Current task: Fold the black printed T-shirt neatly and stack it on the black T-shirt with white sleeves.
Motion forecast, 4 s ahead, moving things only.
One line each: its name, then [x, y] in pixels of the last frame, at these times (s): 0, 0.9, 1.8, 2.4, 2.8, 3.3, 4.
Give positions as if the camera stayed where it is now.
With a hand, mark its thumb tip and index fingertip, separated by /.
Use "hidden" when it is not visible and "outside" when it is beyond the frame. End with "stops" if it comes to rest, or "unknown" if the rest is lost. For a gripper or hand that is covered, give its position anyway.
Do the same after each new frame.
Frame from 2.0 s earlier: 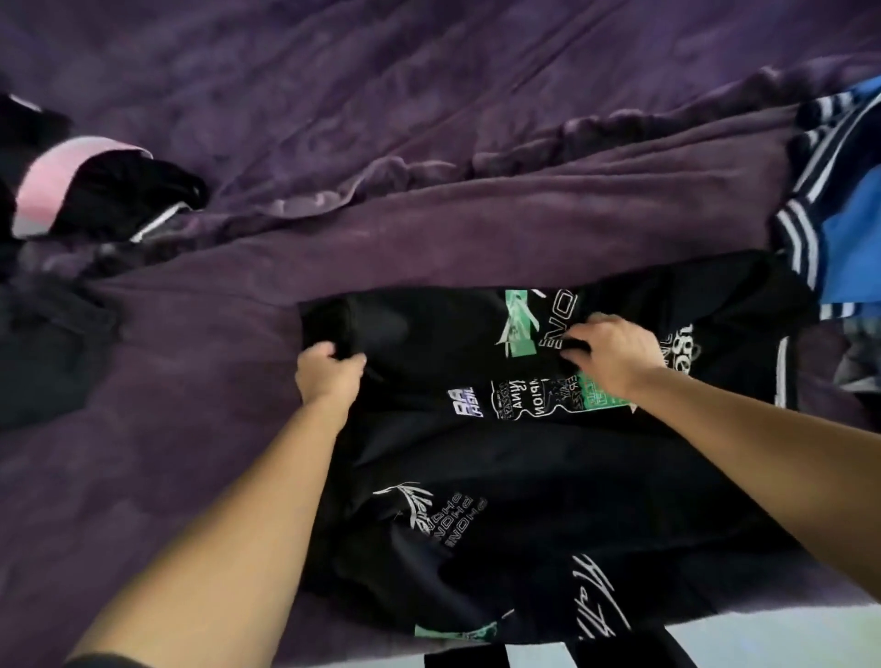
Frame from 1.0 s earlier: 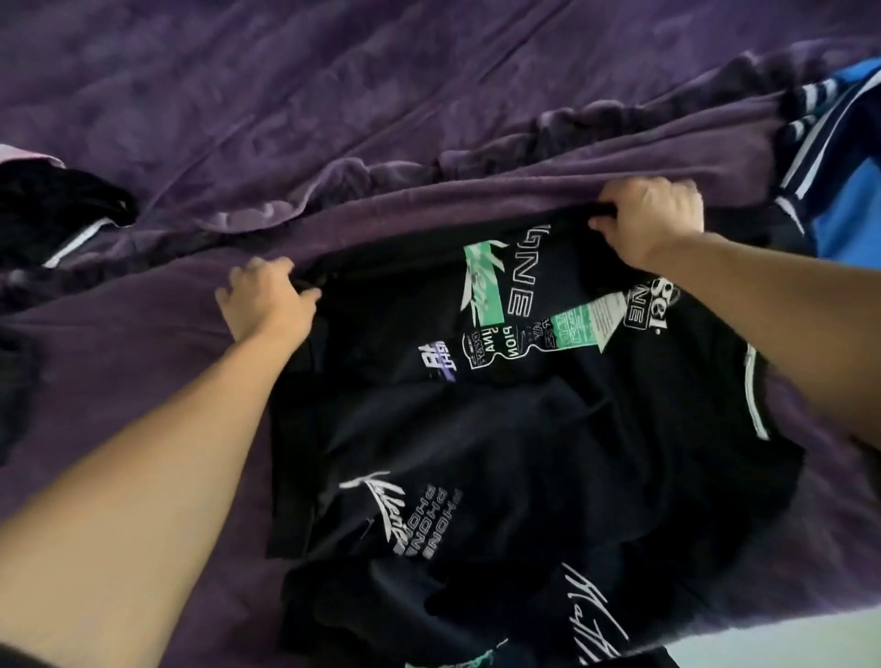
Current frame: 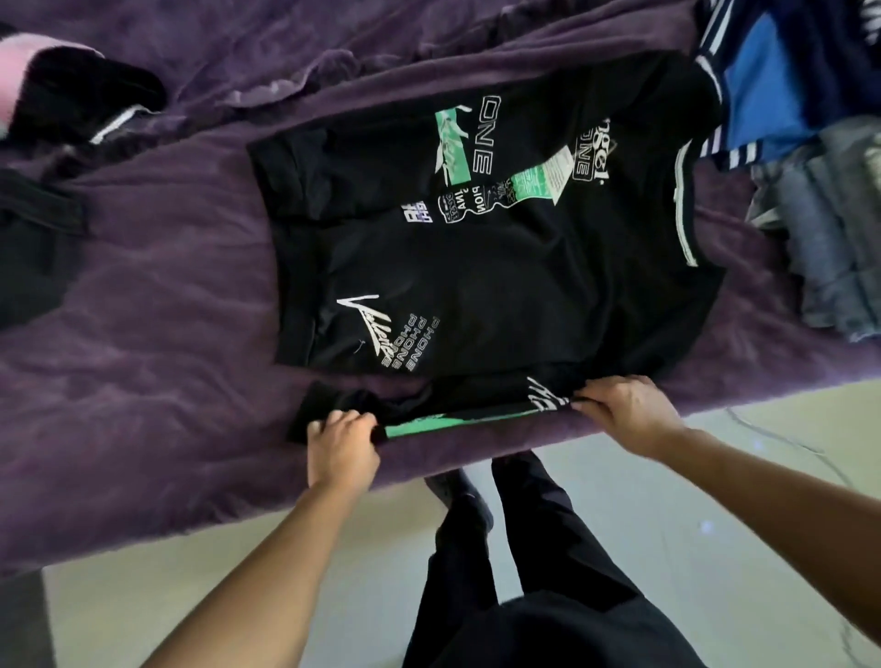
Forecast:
black printed long-sleeve shirt: [482, 248] [493, 231] [504, 101] [479, 67] [433, 98] [442, 123] [270, 121]
left hand: [366, 440]/[374, 425] [378, 382]/[383, 328] [394, 182]/[391, 153] [380, 248]/[375, 238] [370, 288]/[362, 278] [349, 301]/[342, 291] [206, 182]/[199, 170]
right hand: [573, 402]/[572, 400] [629, 341]/[611, 286] [644, 126]/[692, 81] [578, 49]/[596, 37] [519, 91]/[524, 92] [548, 127]/[565, 117] [356, 165]/[353, 141]

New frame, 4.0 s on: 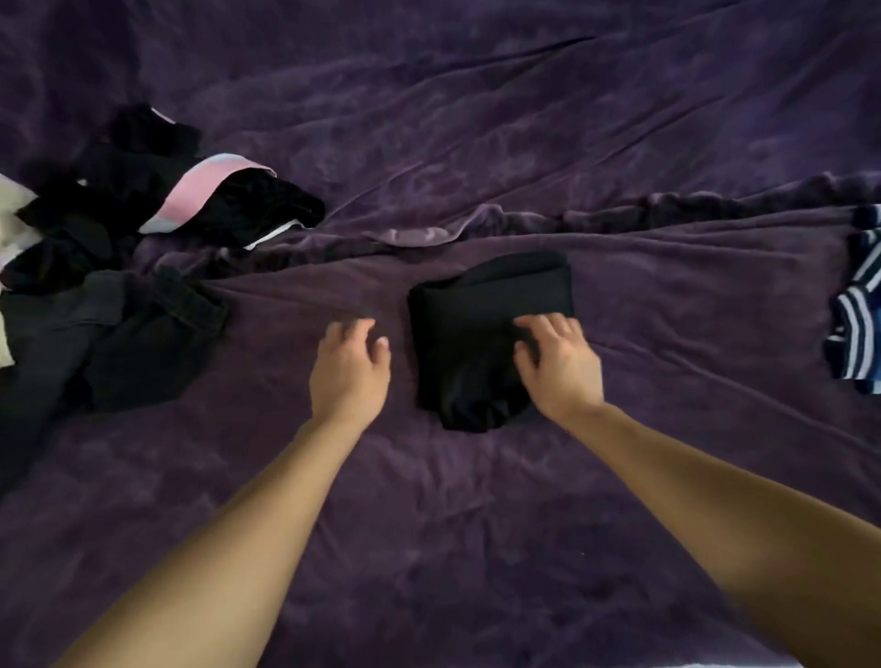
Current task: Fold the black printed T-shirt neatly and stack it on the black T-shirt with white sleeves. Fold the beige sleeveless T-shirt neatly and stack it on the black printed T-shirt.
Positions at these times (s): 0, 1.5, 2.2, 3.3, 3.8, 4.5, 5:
black printed long-sleeve shirt: [489, 337] outside outside outside outside stops
left hand: [380, 339]/[371, 320] outside outside outside outside/[830, 549] outside outside
right hand: [521, 345]/[520, 320] outside outside outside outside outside outside

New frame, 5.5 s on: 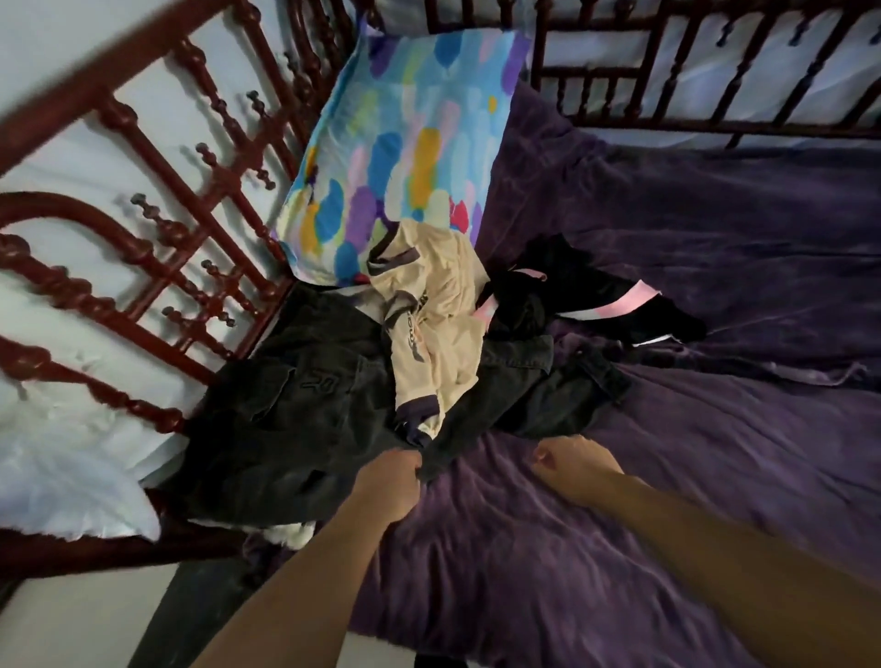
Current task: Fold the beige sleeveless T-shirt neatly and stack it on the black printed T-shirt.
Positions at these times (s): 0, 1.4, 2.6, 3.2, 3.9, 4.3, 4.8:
beige sleeveless T-shirt: [431, 320] [428, 261] [510, 312] [591, 348] outside outside [731, 409]
left hand: [416, 472]/[419, 458] [286, 174]/[277, 183] outside [489, 347]/[518, 327] outside outside/[818, 337] [585, 185]/[662, 112]
right hand: [533, 460]/[535, 461] [487, 159]/[453, 170] [569, 299]/[570, 313] outside/[653, 26] unknown

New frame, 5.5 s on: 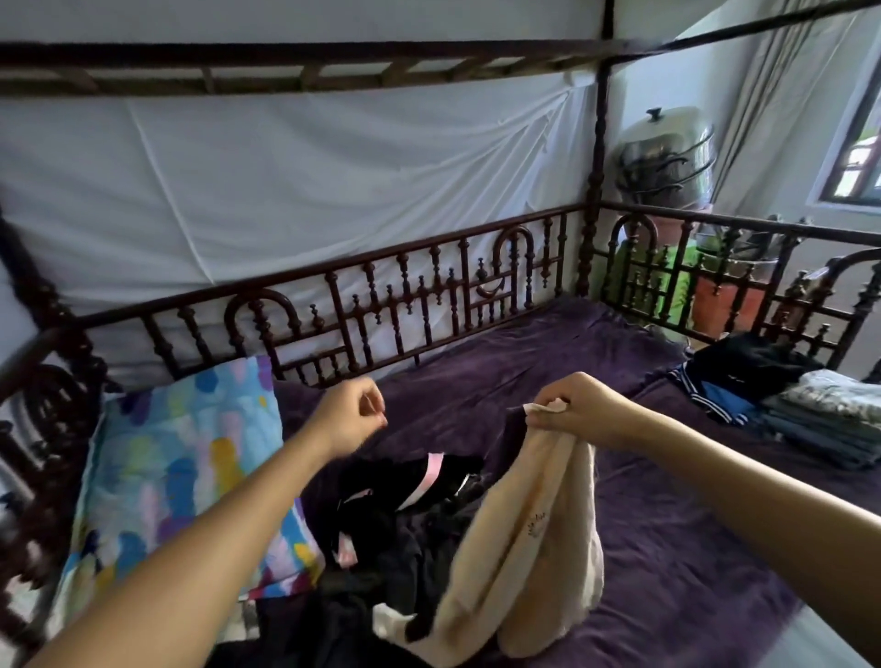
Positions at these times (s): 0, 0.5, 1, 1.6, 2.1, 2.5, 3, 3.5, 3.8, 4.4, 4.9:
beige sleeveless T-shirt: [523, 544] [587, 537] [616, 520] [585, 465] [669, 466] [701, 452] [664, 488] [652, 503] [663, 503] [615, 467] [615, 475]
left hand: [378, 421]/[377, 415] [570, 558]/[578, 537] [474, 390]/[473, 392] [485, 316]/[481, 317] [623, 346]/[629, 350] [671, 359]/[668, 360] [695, 532]/[694, 535] [682, 634]/[670, 629] [696, 644]/[687, 637] [536, 466]/[524, 460] [634, 500]/[625, 498]
right hand: [525, 421]/[539, 428] [646, 401]/[644, 419] [707, 419]/[715, 437] [694, 418]/[712, 433] [788, 433]/[791, 441] [792, 435]/[796, 438] [784, 491]/[770, 491] [773, 563]/[753, 556] [769, 539]/[764, 545] [629, 422]/[626, 422] [707, 454]/[693, 449]

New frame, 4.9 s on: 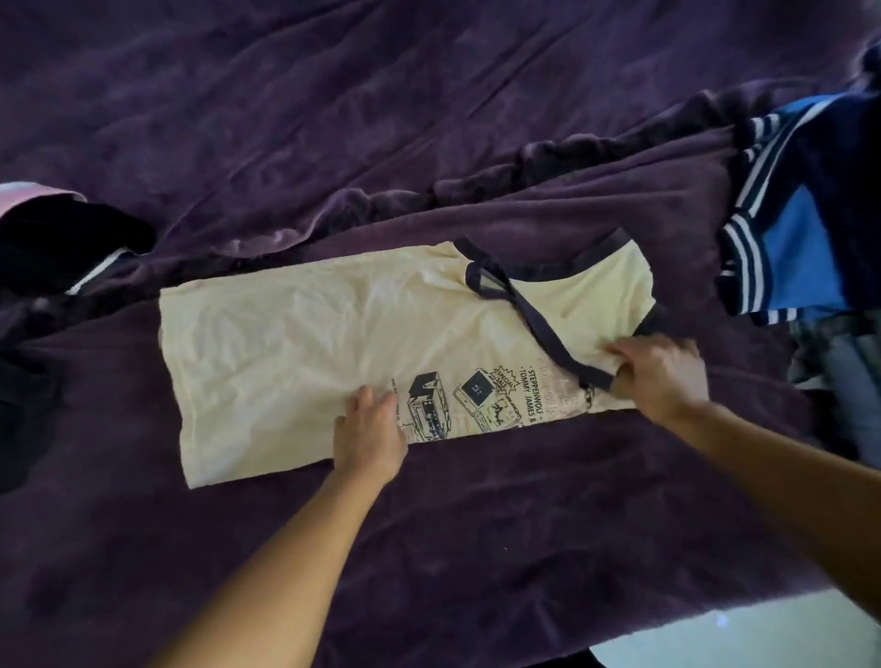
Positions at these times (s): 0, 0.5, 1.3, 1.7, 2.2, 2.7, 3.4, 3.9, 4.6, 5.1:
beige sleeveless T-shirt: [406, 351] [427, 342] [327, 370] [333, 371] [115, 434] [143, 397] [189, 506] outside outside outside
left hand: [393, 421]/[393, 400] [391, 417]/[393, 383] [320, 466]/[314, 431] [367, 443]/[378, 410] [170, 552]/[184, 524] [143, 384]/[136, 365] [196, 405]/[215, 377] [602, 537]/[607, 487] outside outside
right hand: [621, 378]/[612, 349] [608, 313]/[633, 316] [450, 318]/[460, 290] [470, 342]/[478, 334] [207, 352]/[221, 306] [294, 365]/[314, 329] [328, 437]/[357, 395] [794, 604]/[798, 532] outside outside

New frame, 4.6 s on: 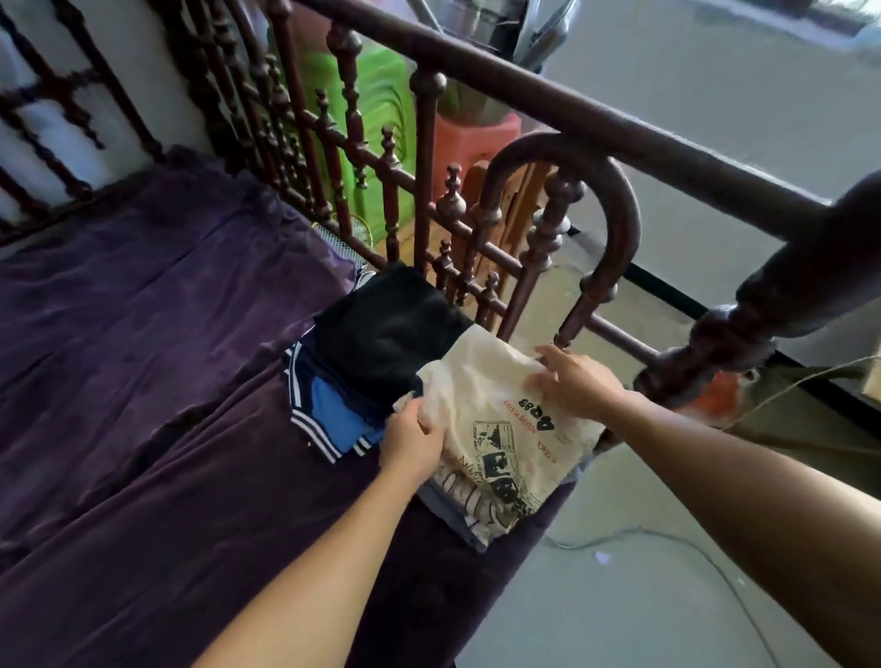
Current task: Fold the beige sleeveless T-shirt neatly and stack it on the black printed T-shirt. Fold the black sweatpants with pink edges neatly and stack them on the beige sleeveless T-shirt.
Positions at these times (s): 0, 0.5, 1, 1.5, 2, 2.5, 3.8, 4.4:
beige sleeveless T-shirt: [502, 420] [493, 395] [537, 418] [537, 418] hidden hidden hidden hidden
left hand: [439, 415]/[423, 395] [471, 436]/[460, 403] [450, 521]/[439, 516] outside unknown
right hand: [529, 372]/[531, 350] [505, 440]/[509, 400] [536, 431]/[533, 424] outside unknown

